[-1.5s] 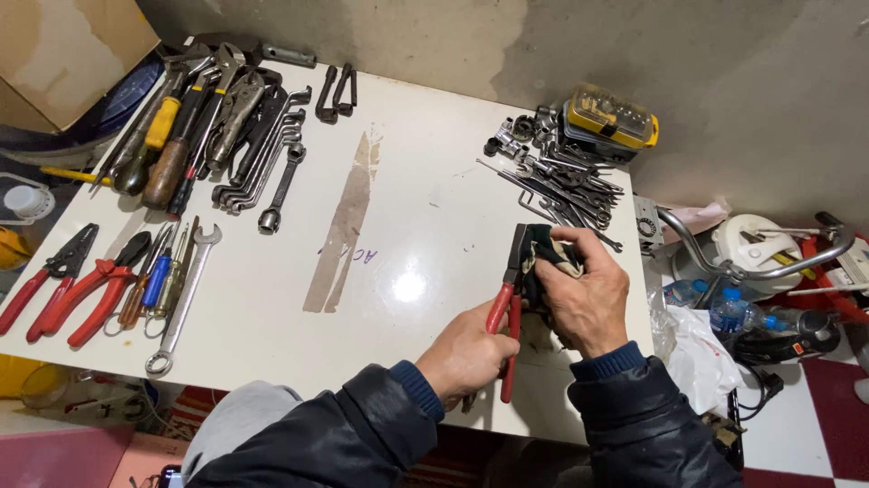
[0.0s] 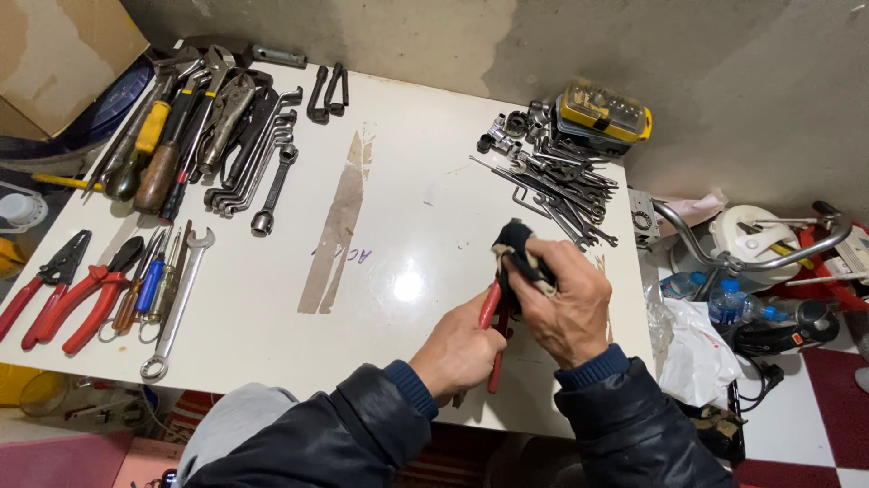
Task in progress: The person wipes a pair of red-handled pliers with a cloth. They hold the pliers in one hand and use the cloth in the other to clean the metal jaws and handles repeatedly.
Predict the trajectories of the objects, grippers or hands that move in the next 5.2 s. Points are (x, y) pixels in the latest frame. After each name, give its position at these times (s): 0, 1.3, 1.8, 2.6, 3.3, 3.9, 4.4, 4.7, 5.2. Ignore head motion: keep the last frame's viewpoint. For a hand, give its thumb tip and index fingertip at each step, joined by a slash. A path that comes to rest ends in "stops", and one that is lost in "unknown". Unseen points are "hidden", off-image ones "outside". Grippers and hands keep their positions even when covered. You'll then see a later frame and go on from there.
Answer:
black and beige cloth: (521, 264) (503, 288) (516, 265) (529, 288) (505, 282) (524, 272) (506, 278) (536, 278) (525, 277)
left hand: (500, 345)/(510, 312) (486, 326)/(485, 325) (488, 325)/(496, 317) (509, 343)/(488, 273) (499, 333)/(504, 316) (502, 344)/(510, 316) (492, 334)/(496, 327) (498, 343)/(510, 315) (495, 340)/(504, 314)
right hand: (508, 257)/(515, 248) (491, 284)/(490, 265) (515, 255)/(517, 239) (511, 248)/(516, 262) (494, 289)/(505, 265) (515, 262)/(516, 248) (499, 280)/(496, 267) (536, 245)/(538, 233) (521, 263)/(524, 251)

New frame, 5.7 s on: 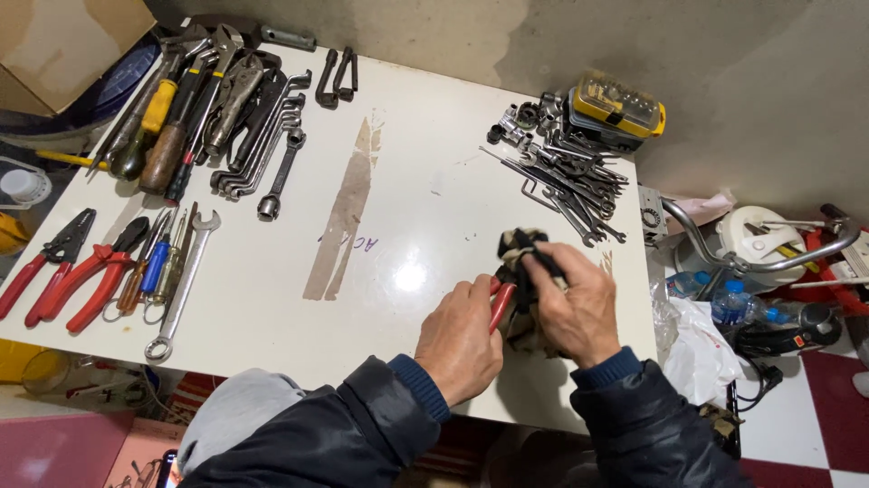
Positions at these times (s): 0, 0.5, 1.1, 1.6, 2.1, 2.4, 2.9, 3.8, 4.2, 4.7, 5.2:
red-handled pliers: (501, 300) (503, 299) (515, 305) (509, 304) (506, 302) (509, 308) (513, 311) (504, 308) (500, 304) (502, 307) (515, 311)
black and beige cloth: (527, 271) (530, 266) (559, 253) (553, 261) (536, 275) (544, 266) (547, 266) (537, 276) (532, 274) (533, 275) (560, 269)
left hand: (489, 333)/(493, 288) (498, 331)/(497, 288) (531, 329)/(540, 320) (525, 311)/(535, 308) (527, 309)/(534, 311) (529, 319)/(537, 322) (533, 323)/(541, 323) (526, 316)/(533, 312) (519, 314)/(524, 328) (513, 324)/(515, 338) (527, 326)/(534, 344)
right hand: (529, 259)/(527, 251) (531, 247)/(531, 237) (560, 234)/(568, 226) (553, 258)/(564, 243) (530, 276)/(533, 258) (539, 262)/(545, 244) (542, 264)/(550, 254) (525, 275)/(534, 261) (523, 276)/(531, 257) (526, 267)/(535, 251) (554, 245)/(561, 236)

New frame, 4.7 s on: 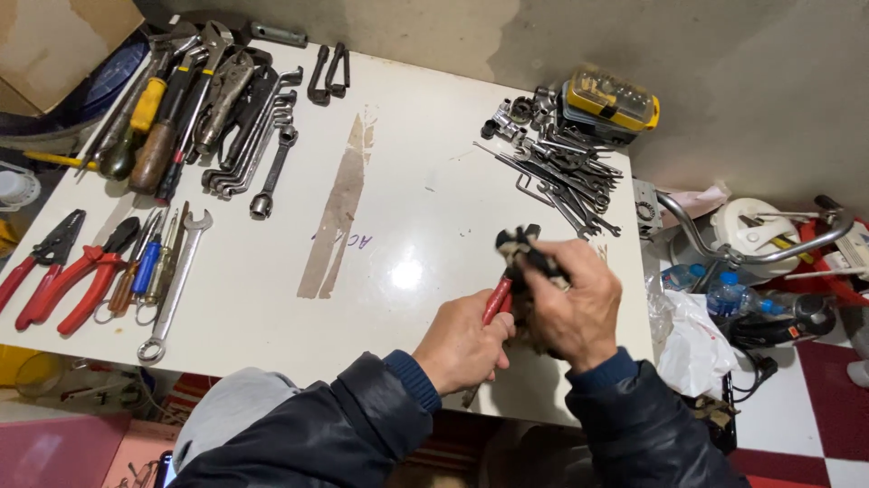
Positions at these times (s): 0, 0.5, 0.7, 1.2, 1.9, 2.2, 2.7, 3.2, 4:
red-handled pliers: (498, 301) (511, 305) (496, 301) (507, 292) (518, 300) (511, 297) (508, 297) (506, 297) (501, 300)
black and beige cloth: (528, 268) (556, 262) (522, 277) (543, 287) (549, 289) (554, 289) (569, 285) (544, 288) (532, 283)
left hand: (509, 318)/(511, 332) (523, 320)/(530, 338) (509, 313)/(512, 329) (516, 312)/(494, 274) (545, 336)/(533, 315) (529, 319)/(520, 307) (517, 306)/(525, 285) (515, 298)/(526, 289) (508, 314)/(512, 283)
right hand: (522, 261)/(530, 245) (549, 238)/(557, 229) (510, 273)/(520, 258) (541, 239)/(558, 238) (549, 243)/(553, 241) (557, 236)/(555, 242) (580, 238)/(591, 221) (522, 270)/(528, 253) (524, 259)/(525, 248)

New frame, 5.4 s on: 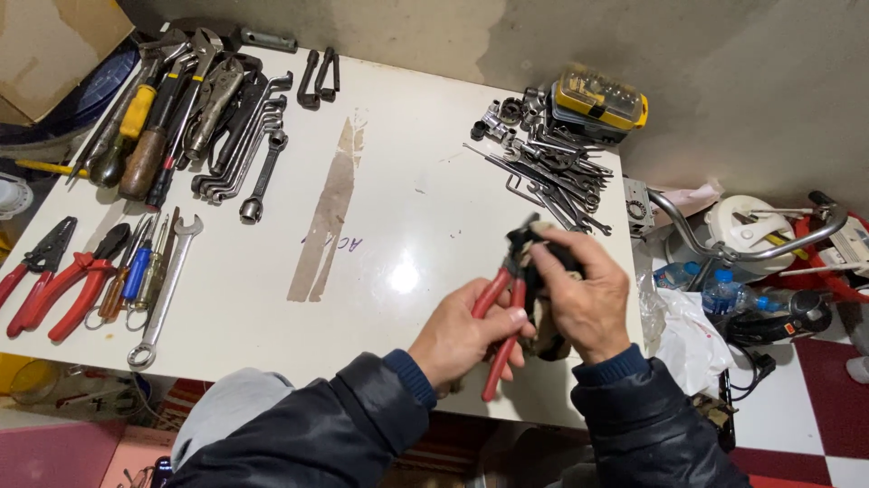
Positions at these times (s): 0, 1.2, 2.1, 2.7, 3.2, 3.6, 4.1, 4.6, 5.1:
red-handled pliers: (504, 294) (515, 306) (510, 312) stops
black and beige cloth: (543, 278) (523, 248) (528, 241) (582, 246) (527, 258) (554, 245) (544, 257) (540, 255) (524, 256)
left hand: (528, 313)/(519, 305) (534, 320)/(528, 317) (528, 329)/(519, 326) (527, 328)/(526, 323) (531, 334)/(527, 329) (534, 333)/(531, 325) (537, 342)/(537, 335) (533, 337)/(534, 331) (535, 340)/(533, 328)
right hand: (531, 246)/(536, 229) (541, 247)/(537, 236) (531, 274)/(514, 253) (621, 229)/(640, 203) (525, 257)/(550, 209) (595, 225)/(594, 198) (568, 229)/(569, 212) (560, 228)/(562, 211) (535, 240)/(539, 222)

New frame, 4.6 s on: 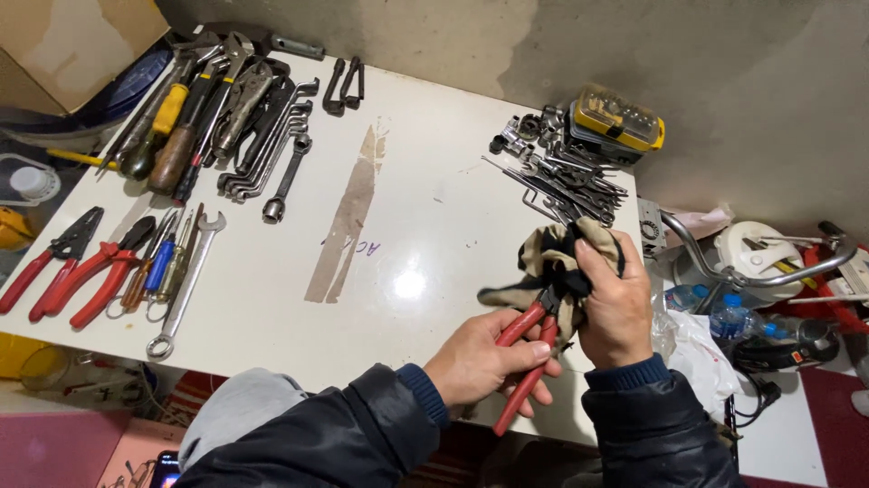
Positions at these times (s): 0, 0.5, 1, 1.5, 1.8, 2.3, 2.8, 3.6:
red-handled pliers: (534, 327) (532, 326) (522, 354) (507, 379) (519, 391) (491, 386) (472, 389) (451, 367)
black and beige cloth: (558, 268) (542, 269) (538, 303) (537, 338) (557, 355) (533, 363) (513, 428) (485, 397)
left hand: (550, 349)/(549, 343) (551, 352)/(548, 341) (529, 362)/(530, 371) (517, 389)/(507, 401) (511, 408)/(490, 422) (485, 419)/(465, 426) (437, 425)/(431, 442) (432, 407)/(433, 414)
right hand: (580, 242)/(582, 227) (553, 253)/(558, 235) (553, 296)/(551, 270) (546, 364)/(546, 335) (559, 364)/(581, 322) (519, 369)/(522, 345) (531, 370)/(503, 380) (474, 391)/(472, 357)

